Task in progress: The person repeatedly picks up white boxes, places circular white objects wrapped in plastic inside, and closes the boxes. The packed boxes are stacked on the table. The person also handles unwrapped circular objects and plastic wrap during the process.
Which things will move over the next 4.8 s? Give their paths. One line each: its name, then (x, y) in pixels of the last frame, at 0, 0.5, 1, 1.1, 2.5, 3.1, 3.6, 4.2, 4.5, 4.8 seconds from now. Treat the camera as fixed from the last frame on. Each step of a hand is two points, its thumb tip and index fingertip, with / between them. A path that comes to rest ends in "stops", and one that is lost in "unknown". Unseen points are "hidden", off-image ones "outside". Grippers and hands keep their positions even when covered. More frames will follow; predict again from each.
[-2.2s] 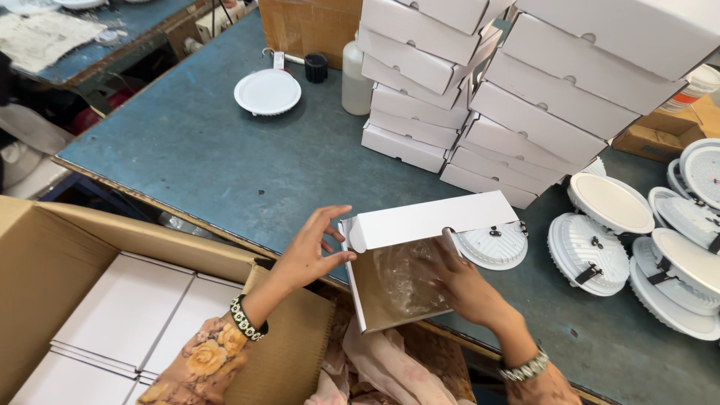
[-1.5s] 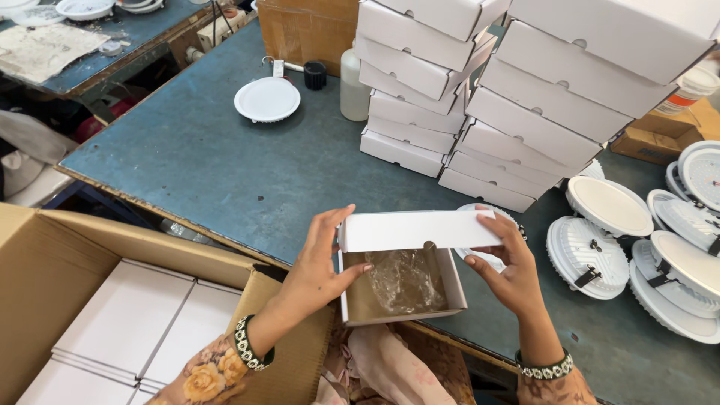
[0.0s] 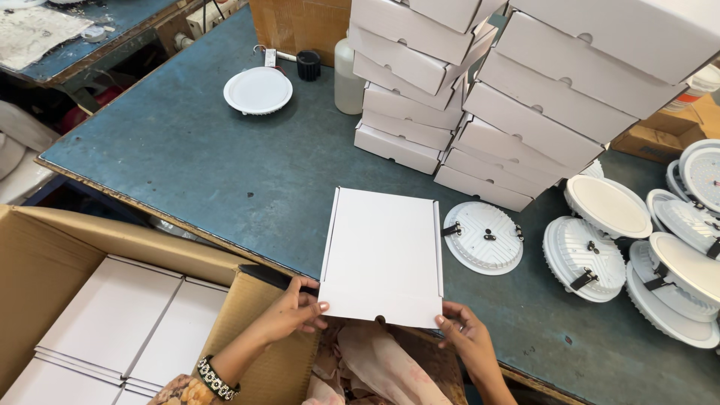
white cardboard box: (382, 256) (386, 254) (384, 251) (384, 251) (387, 243) (387, 232) (389, 233) (320, 82) outside outside
left hand: (325, 303)/(316, 287) (328, 302)/(317, 282) (329, 305)/(317, 275) (329, 305)/(317, 274) (335, 306)/(334, 242) (330, 278)/(344, 247) (342, 268)/(327, 234) (234, 131)/(251, 120) outside outside
right hand: (441, 317)/(440, 308) (446, 306)/(442, 303) (443, 305)/(442, 298) (443, 305)/(441, 297) (428, 314)/(431, 260) (426, 298)/(432, 263) (430, 292)/(439, 261) (423, 292)/(422, 273) (419, 297)/(419, 281) (414, 299)/(416, 283)

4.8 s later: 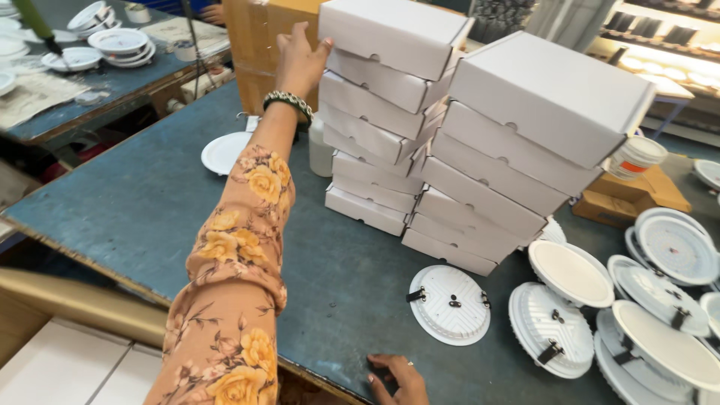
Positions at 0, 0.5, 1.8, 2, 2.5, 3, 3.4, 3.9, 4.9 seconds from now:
white cardboard box: (135, 380) (135, 380) (135, 380) outside outside outside outside outside (337, 351)
left hand: (329, 40)/(302, 24) outside outside outside outside outside outside outside (283, 308)/(285, 289)
right hand: (373, 375)/(375, 357) (376, 358)/(372, 347) (366, 366)/(366, 358) (362, 368)/(362, 360) (357, 371)/(356, 364) (353, 378)/(352, 372) (351, 377)/(350, 369) (358, 377)/(358, 368) (388, 382)/(388, 385)

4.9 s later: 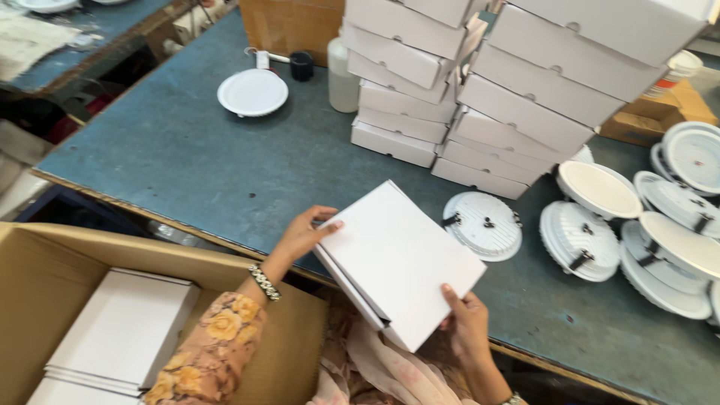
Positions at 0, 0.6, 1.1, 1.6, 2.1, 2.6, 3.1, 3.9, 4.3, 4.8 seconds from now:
white cardboard box: (399, 261) (385, 224) (353, 215) stops
round white light fixture: hidden (393, 261) (388, 259) (390, 264) (399, 259) (376, 257) (385, 255) (387, 256) (389, 256) (391, 251)
clear plastic bag: hidden (393, 259) (388, 257) (390, 262) (396, 256) (376, 253) (385, 253) (387, 258) stops
left hand: (344, 226)/(339, 212) (345, 228)/(335, 202) (321, 211)/(299, 185) (352, 265)/(351, 256) (388, 262)/(391, 251) (405, 268)/(403, 242) (386, 301)/(391, 277) (368, 288)/(375, 274) (372, 288)/(375, 271) (375, 292)/(379, 274)
right hand: (444, 288)/(442, 291) (450, 247)/(441, 237) (416, 302)/(421, 280) (412, 314)/(420, 292) (404, 311)/(421, 265) (386, 282)/(386, 262) (410, 263)/(405, 255) (390, 287)/(391, 270) (397, 308)/(389, 280) (396, 300)/(394, 281)

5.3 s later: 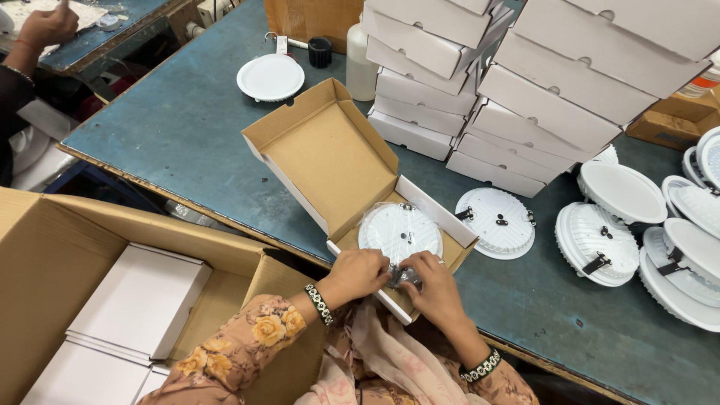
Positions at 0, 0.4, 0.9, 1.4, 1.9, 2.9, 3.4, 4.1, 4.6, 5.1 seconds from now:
round white light fixture: (401, 239) (412, 260) (408, 269) (420, 268) (434, 241) (433, 254) (437, 252) (398, 269) (429, 250) (423, 250)
clear plastic bag: (401, 243) (412, 263) (410, 269) (420, 265) (436, 233) (440, 240) (446, 240) (407, 257) (452, 243) (444, 241)
left hand: (390, 278)/(380, 274) (407, 271)/(396, 278) (412, 260)/(404, 269) (430, 262)/(419, 246) (437, 221)/(423, 221) (427, 232)/(424, 224) (435, 228)/(421, 221) (379, 179)/(368, 182) (414, 258)/(407, 228) (405, 259)/(394, 240)
right hand: (401, 286)/(402, 266) (399, 298)/(414, 261) (405, 289)/(418, 261) (431, 241)/(430, 249) (446, 227)/(439, 220) (465, 225)/(456, 220) (494, 232)/(476, 217) (413, 278)/(420, 250) (437, 263)/(439, 253) (491, 257)/(479, 243)

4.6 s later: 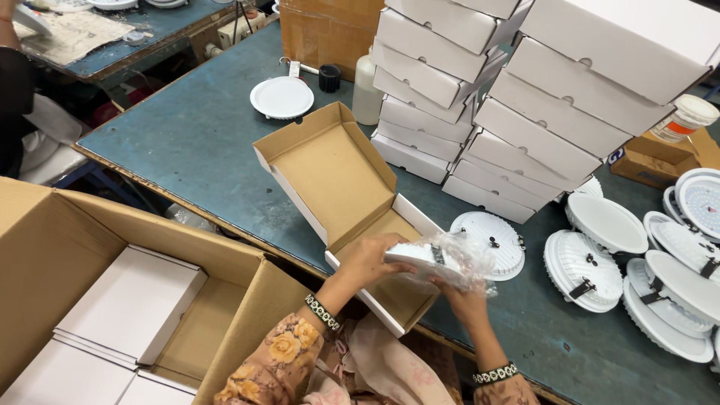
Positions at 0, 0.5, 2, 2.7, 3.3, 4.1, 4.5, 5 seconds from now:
white cardboard box: (360, 219) (360, 219) (360, 219) (360, 219) (360, 219) (406, 251) (402, 249) (393, 234)
round white light fixture: (430, 262) (423, 260) (718, 284) (705, 283) (684, 276) stops
clear plastic bag: (450, 260) (444, 255) (430, 235) (416, 239) (404, 245) hidden hidden hidden
left hand: (414, 270)/(409, 242) (405, 271)/(395, 252) (391, 252)/(386, 230) (377, 260)/(395, 254) (371, 242)/(373, 227) (360, 283)/(348, 238) (389, 320)/(391, 290) (369, 295)/(362, 264)
right hand: (434, 280)/(436, 270) (488, 272)/(477, 258) outside (668, 295)/(698, 290) (402, 301)/(401, 256) (387, 304)/(384, 272) (440, 318)/(453, 291) (455, 302)/(466, 279)

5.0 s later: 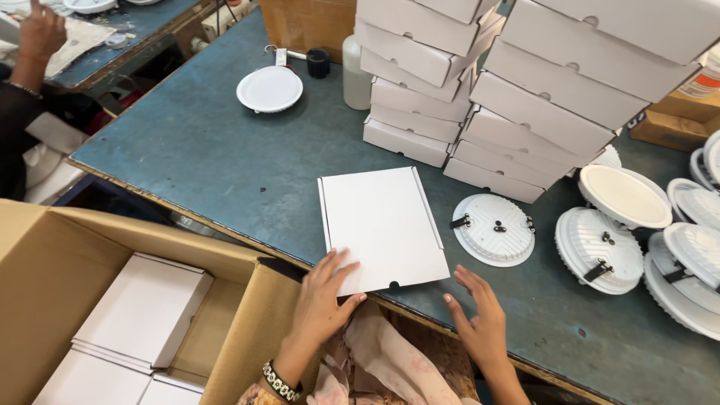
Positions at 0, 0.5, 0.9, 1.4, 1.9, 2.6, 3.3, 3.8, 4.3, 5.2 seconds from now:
white cardboard box: (382, 231) (375, 232) (371, 228) (373, 228) (373, 223) (405, 241) (401, 235) stops
left hand: (360, 297)/(350, 266) (329, 298)/(323, 281) (327, 290)/(314, 268) (326, 282)/(320, 268) (328, 283)/(318, 267) (327, 245)/(327, 211) (322, 209)/(324, 189) (316, 197)/(325, 179) (321, 190)/(332, 173) (363, 231)/(341, 179)
right hand: (448, 297)/(458, 273) (444, 266)/(436, 263) (434, 269)/(435, 258) (436, 261)/(434, 258) (431, 266)/(433, 255) (485, 241)/(484, 210) (486, 216)/(478, 197) (485, 204)/(472, 189) (484, 210)/(477, 192) (463, 238)/(478, 192)

